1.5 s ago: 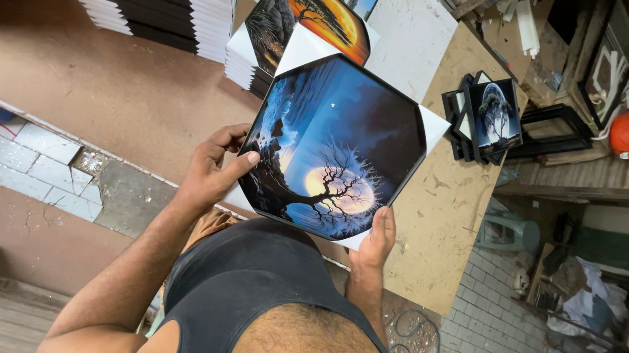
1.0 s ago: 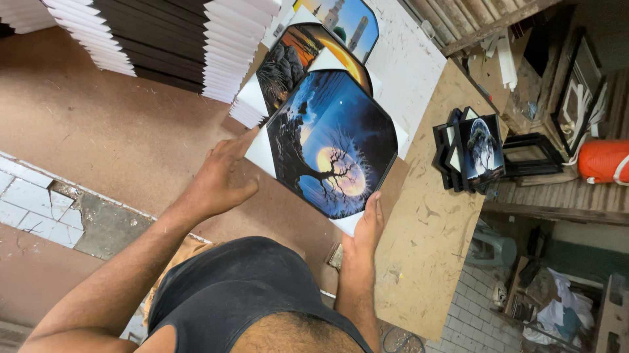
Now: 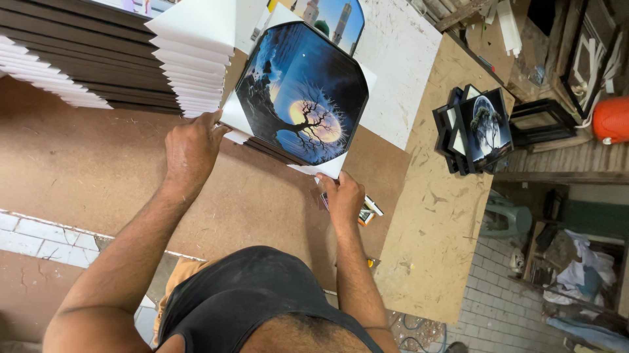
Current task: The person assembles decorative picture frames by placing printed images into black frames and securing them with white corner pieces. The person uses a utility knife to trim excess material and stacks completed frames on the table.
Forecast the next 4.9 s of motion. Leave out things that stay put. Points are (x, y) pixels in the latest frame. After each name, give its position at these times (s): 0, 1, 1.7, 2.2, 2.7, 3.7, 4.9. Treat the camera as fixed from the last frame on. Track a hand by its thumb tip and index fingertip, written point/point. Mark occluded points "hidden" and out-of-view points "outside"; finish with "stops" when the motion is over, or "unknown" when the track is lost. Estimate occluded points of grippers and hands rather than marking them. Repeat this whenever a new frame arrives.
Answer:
blue moon and bare tree picture with white corners: (301, 95) (285, 68) stops
black frame with gray moon and leafy tree picture: (486, 125) (486, 125) (514, 134) (510, 164) (376, 203) (266, 231) (249, 225)
white corner piece with pink printed reverse: hidden hidden hidden hidden hidden (336, 163) (287, 204)
left hand: (230, 129)/(216, 115) (249, 194)/(233, 161) (305, 234)/(290, 214) (286, 222)/(269, 222) (325, 193)/(319, 167) (252, 220)/(258, 201) (279, 221)/(277, 209)
right hand: (320, 173)/(331, 180) (379, 212)/(374, 208) (477, 170)/(463, 169) (463, 191)/(454, 191) (388, 250)/(384, 238) (327, 171)/(328, 169) (303, 221)/(312, 211)

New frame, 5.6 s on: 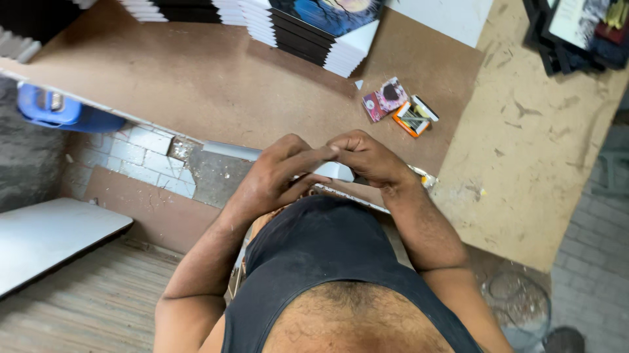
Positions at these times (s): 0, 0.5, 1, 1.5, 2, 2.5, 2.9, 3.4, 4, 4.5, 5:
black frame with gray moon and leafy tree picture: (270, 162) (263, 157) (283, 146) (286, 145) (283, 148) (290, 150) (298, 209) (268, 176) (268, 162) (275, 165) (281, 165)
metal staple gun with yellow handle: (421, 177) (388, 171) (390, 175) (370, 174) (370, 175) (395, 178) stops
white corner piece with pink printed reverse: (334, 172) (338, 162) (347, 160) (351, 162) (346, 163) (361, 160) (383, 205) (337, 199) (344, 182) (353, 185) (359, 186)
white corner piece with pink printed reverse: (384, 99) (384, 99) (384, 99) (384, 99) (384, 99) (384, 99) (382, 113) (357, 146) (362, 144) (374, 116) (338, 113)
white corner piece with pink printed reverse: hidden hidden hidden hidden hidden hidden hidden (376, 95) (345, 127) stops
left hand: (324, 180)/(332, 151) (342, 175)/(334, 162) (349, 174)/(345, 169) (356, 176)/(348, 171) (344, 186)/(337, 169) (272, 211)/(270, 207) (306, 213)/(304, 195) (314, 184)/(304, 153) (287, 176)/(277, 149) (275, 181)/(262, 161) (268, 183)/(259, 165)
right hand: (332, 152)/(322, 159) (383, 170)/(394, 160) (389, 182)/(399, 171) (361, 182)/(376, 176) (363, 181)/(380, 177) (363, 125)/(379, 118) (376, 110)/(379, 107) (428, 148)/(425, 143) (382, 149)/(388, 146) (396, 144)/(403, 140) (350, 139)/(357, 139)

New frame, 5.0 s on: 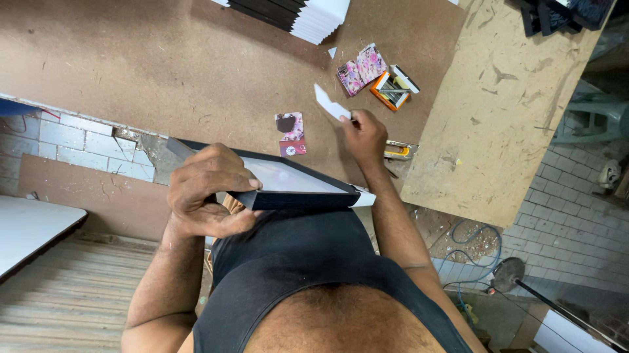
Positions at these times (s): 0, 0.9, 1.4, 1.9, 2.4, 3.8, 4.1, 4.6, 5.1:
black frame with gray moon and leafy tree picture: (273, 179) (266, 163) (259, 150) (259, 150) (276, 164) (221, 128) (217, 129) (217, 134) (214, 126)
metal staple gun with yellow handle: (395, 153) (395, 153) (395, 153) (395, 153) (395, 153) (330, 154) (311, 157) (305, 164) (393, 157)
white corner piece with pink printed reverse: (365, 198) (362, 177) hidden hidden hidden (244, 57) (242, 58) (237, 60) (238, 54)
white corner piece with pink printed reverse: (331, 104) (384, 105) (321, 152) (310, 143) (322, 180) (301, 141) (298, 141) (298, 143) (293, 145)
left hand: (260, 201)/(247, 184) (271, 182)/(272, 165) (315, 171)/(304, 123) (308, 170)/(299, 157) (310, 193)/(312, 163) (302, 155)/(297, 147) (301, 154)/(295, 149) (301, 159)/(295, 151) (209, 194)/(210, 193)
right hand: (339, 119)/(346, 119) (389, 129)/(395, 125) (344, 161)/(361, 149) (341, 165)/(356, 154) (325, 157)/(320, 162) (327, 159)/(344, 157) (311, 160)/(329, 157) (310, 161)/(325, 157) (323, 134)/(334, 120)

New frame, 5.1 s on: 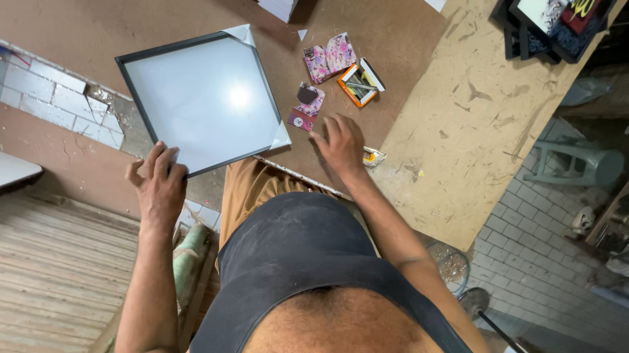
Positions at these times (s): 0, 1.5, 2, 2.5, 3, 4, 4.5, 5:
black frame with gray moon and leafy tree picture: (202, 102) (217, 114) (234, 134) (233, 125) (204, 81) (213, 77) (218, 81) (205, 127)
metal staple gun with yellow handle: (371, 157) (371, 157) (371, 157) (371, 157) (353, 154) (286, 132) (325, 134) (333, 158)
white corner piece with pink printed reverse: (241, 34) hidden hidden hidden (136, 30) (141, 25) (149, 31) (89, 89)
white corner piece with pink printed reverse: (281, 137) hidden hidden hidden (256, 21) (261, 13) (266, 20) (224, 81)
white corner piece with pink printed reverse: (306, 106) (307, 134) (306, 161) (285, 141) (281, 131) (291, 123) (289, 131) (325, 139)
left hand: (184, 171)/(185, 170) (279, 139)/(256, 104) (274, 169)/(273, 143) (270, 152)/(279, 124) (280, 140)/(275, 132) (283, 137)/(278, 128) (193, 147)/(189, 141) (201, 177)/(203, 166)
right hand: (313, 132)/(327, 120) (317, 144)/(330, 135) (307, 149)/(306, 147) (333, 130)/(336, 135) (349, 174)/(362, 159) (289, 141)/(304, 145) (320, 142)/(343, 143) (341, 85)/(352, 82)

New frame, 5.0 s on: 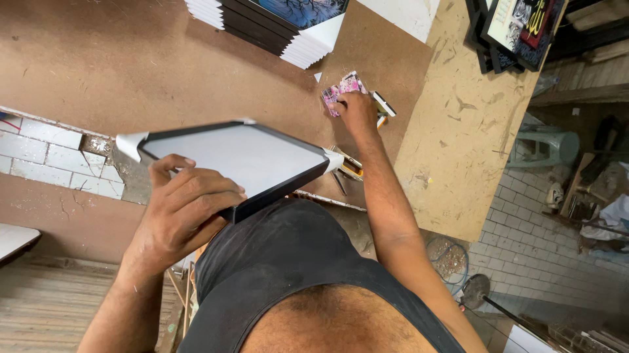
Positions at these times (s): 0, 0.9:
white corner piece with pink printed reverse: (130, 145) (135, 164)
white corner piece with pink printed reverse: (343, 93) (298, 151)
left hand: (234, 211)/(238, 201) (292, 163)/(278, 119)
right hand: (331, 106)/(340, 102) (322, 157)/(331, 145)

